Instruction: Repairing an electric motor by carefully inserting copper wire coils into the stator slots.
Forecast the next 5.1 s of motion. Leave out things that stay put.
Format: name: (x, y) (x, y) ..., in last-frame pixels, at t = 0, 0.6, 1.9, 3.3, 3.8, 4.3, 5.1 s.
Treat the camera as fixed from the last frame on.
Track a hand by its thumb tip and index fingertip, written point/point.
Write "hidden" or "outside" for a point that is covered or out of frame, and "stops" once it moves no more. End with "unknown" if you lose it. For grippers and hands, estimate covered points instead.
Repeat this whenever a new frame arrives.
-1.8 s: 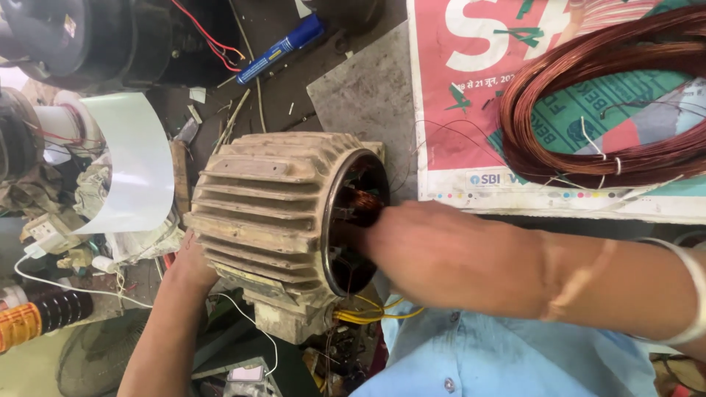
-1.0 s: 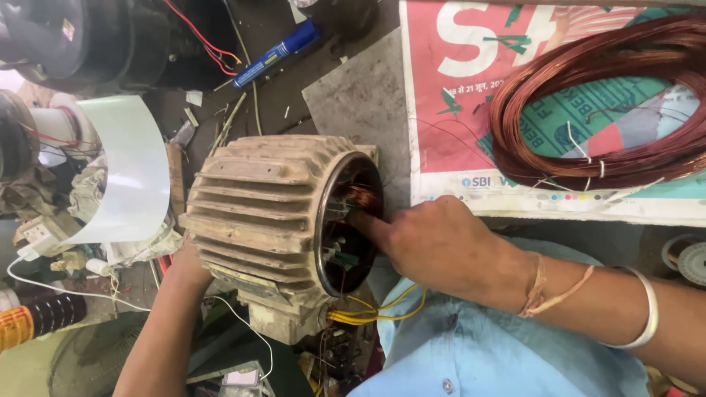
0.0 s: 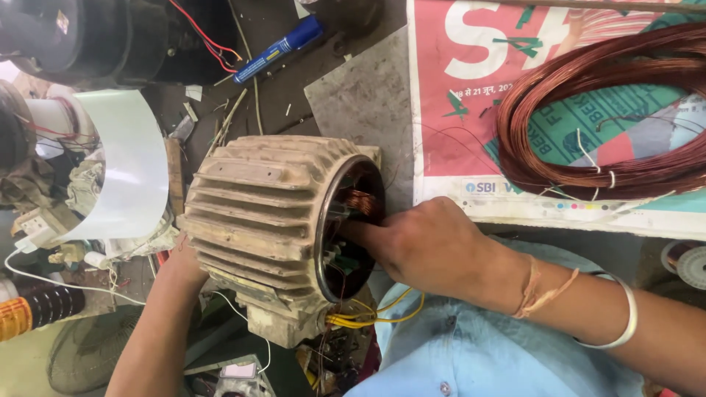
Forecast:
left hand: (243, 230)/(243, 200) (245, 230)/(249, 210) (249, 238)/(244, 215) (243, 239)/(242, 215) (244, 242)/(245, 222) (242, 239)/(244, 220) (237, 237)/(234, 213)
right hand: (378, 249)/(345, 229) (384, 258)/(358, 252) (390, 257)/(347, 236) (386, 258)/(364, 254) (390, 264)/(385, 267) (405, 266)/(398, 260) (411, 262)/(400, 257)

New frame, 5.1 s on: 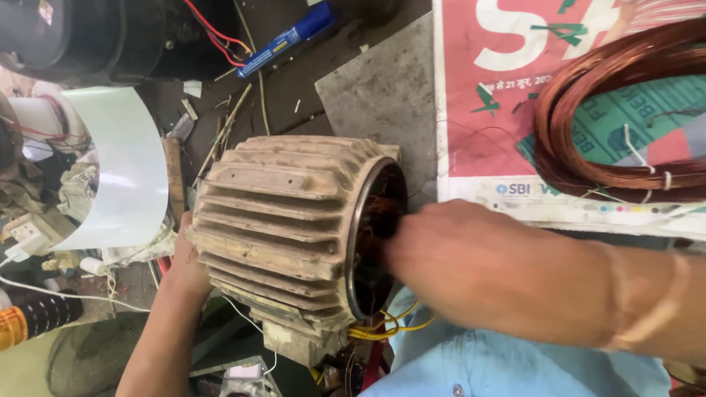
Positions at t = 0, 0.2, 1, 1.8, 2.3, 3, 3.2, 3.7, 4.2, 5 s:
small copper wire winding coil: (383, 208) (388, 211) (392, 214) (394, 215) (396, 202) (397, 200) (399, 201) (404, 200) stops
left hand: (239, 235)/(236, 209) (251, 230)/(247, 205) (247, 243)/(250, 215) (249, 203)/(275, 187) (241, 203)/(258, 185) (232, 211)/(239, 193) (234, 211)/(242, 195) (230, 208)/(234, 187) (238, 205)/(242, 179) (239, 207)/(240, 180)
right hand: (433, 269)/(419, 263) (438, 264)/(399, 244) (412, 259)/(390, 240) (402, 263)/(387, 246) (397, 244)/(402, 236) (402, 244)/(388, 227) stops

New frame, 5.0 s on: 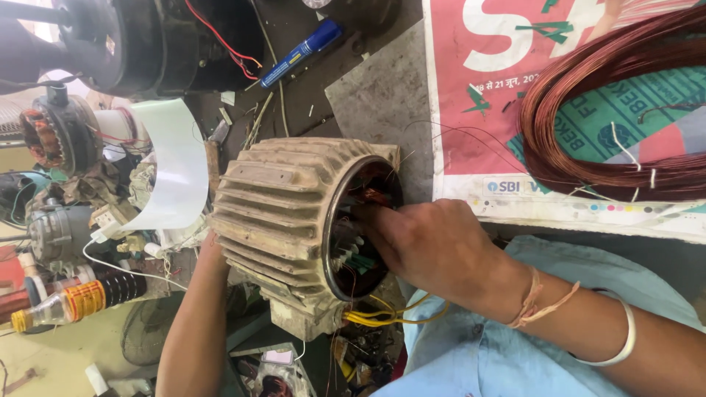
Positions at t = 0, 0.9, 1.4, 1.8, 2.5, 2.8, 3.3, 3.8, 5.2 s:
left hand: (258, 205)/(260, 182) (250, 197)/(262, 184) (252, 201)/(264, 186) (251, 211)/(257, 192) (249, 198)/(259, 181) (251, 192)/(265, 178) (246, 206)/(257, 193) (243, 197)/(256, 182) (245, 205)/(257, 191)
right hand: (368, 233)/(362, 214) (365, 238)/(375, 221) (392, 232)/(369, 216) (379, 237)/(375, 222) (379, 232)/(377, 219) (375, 233)/(376, 219) (377, 233)/(379, 220) (379, 231)/(380, 220) (383, 236)/(383, 224)

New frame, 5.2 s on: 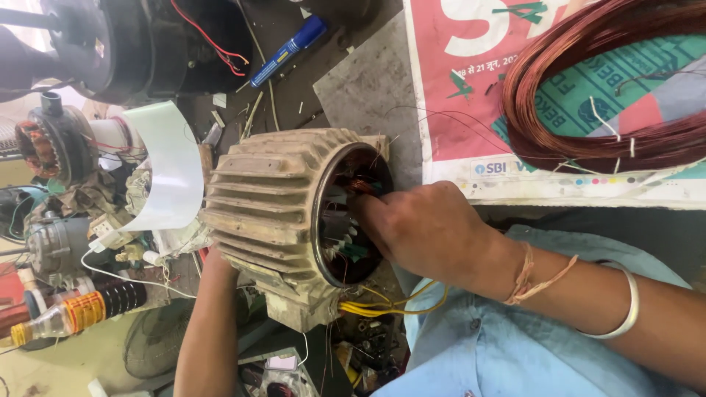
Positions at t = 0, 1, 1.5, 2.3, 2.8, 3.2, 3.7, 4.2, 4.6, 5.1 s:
small copper wire winding coil: (362, 185) (361, 199) (364, 203) (361, 204) (365, 205) (368, 206) (367, 201) stops
left hand: (244, 208)/(256, 194) (255, 215)/(265, 197) (253, 220)/(262, 202) (266, 220)/(271, 200) (262, 233)/(265, 210) (265, 234)/(264, 210) (266, 235)/(264, 211) (259, 245)/(258, 222) (250, 260)/(254, 241) (264, 249)/(264, 227)
right hand: (375, 226)/(375, 215) (382, 241)/(356, 221) (376, 243)/(357, 226) (380, 243)/(376, 230) (387, 253)/(352, 230) (394, 257)/(360, 238) (388, 261)/(381, 257) (384, 265)/(386, 261) (384, 260)/(385, 254) (387, 255)/(377, 249)

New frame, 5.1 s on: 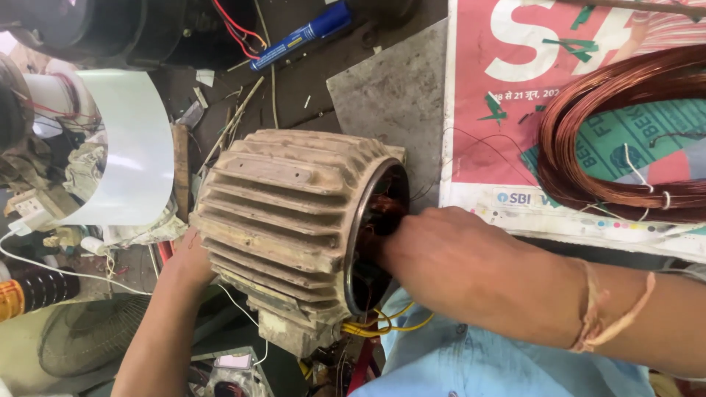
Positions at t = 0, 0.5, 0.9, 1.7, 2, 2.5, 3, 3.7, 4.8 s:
small copper wire winding coil: (385, 207) (380, 206) (375, 208) (368, 199) (378, 197) (376, 206) (380, 206) stops
left hand: (233, 241)/(235, 216) (249, 234)/(248, 198) (245, 229)/(240, 183) (235, 236)/(229, 192) (241, 227)/(239, 206) (247, 235)/(247, 210) (242, 240)/(245, 211) (236, 218)/(240, 188) (251, 225)/(247, 197)
right hand: (409, 269)/(395, 261) (409, 253)/(361, 227) (399, 254)/(366, 230) (381, 247)/(355, 211) (394, 241)/(370, 209) (381, 276)/(352, 246) (417, 262)/(376, 230) (408, 257)/(364, 231) (407, 257)/(368, 235)

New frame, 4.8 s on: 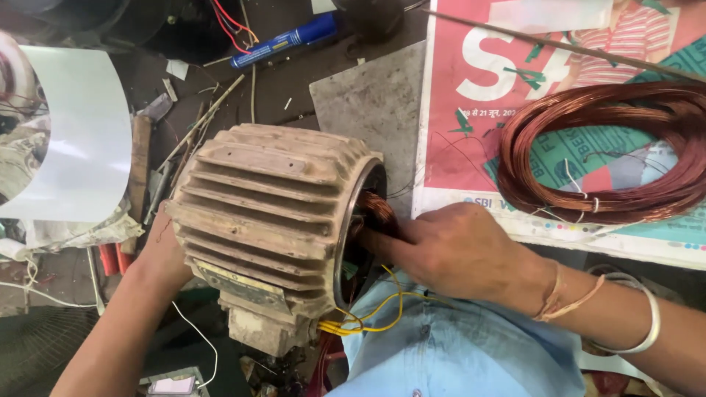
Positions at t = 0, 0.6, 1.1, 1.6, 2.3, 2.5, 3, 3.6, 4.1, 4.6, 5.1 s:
thin wooden stick: (590, 52) (590, 52) (590, 52) (590, 52) (577, 172) (573, 205) (564, 289) (545, 288) (553, 270) (570, 275) (564, 288)
left hand: (237, 224)/(235, 195) (238, 213)/(237, 184) (240, 226)/(244, 206) (229, 224)/(226, 180) (234, 231)/(225, 184) (232, 231)/(225, 186) (226, 230)/(225, 197) (226, 232)/(224, 190) stops
right hand: (402, 253)/(365, 233) (396, 250)/(358, 226) (379, 252)/(360, 229) (385, 279)/(358, 255) unknown

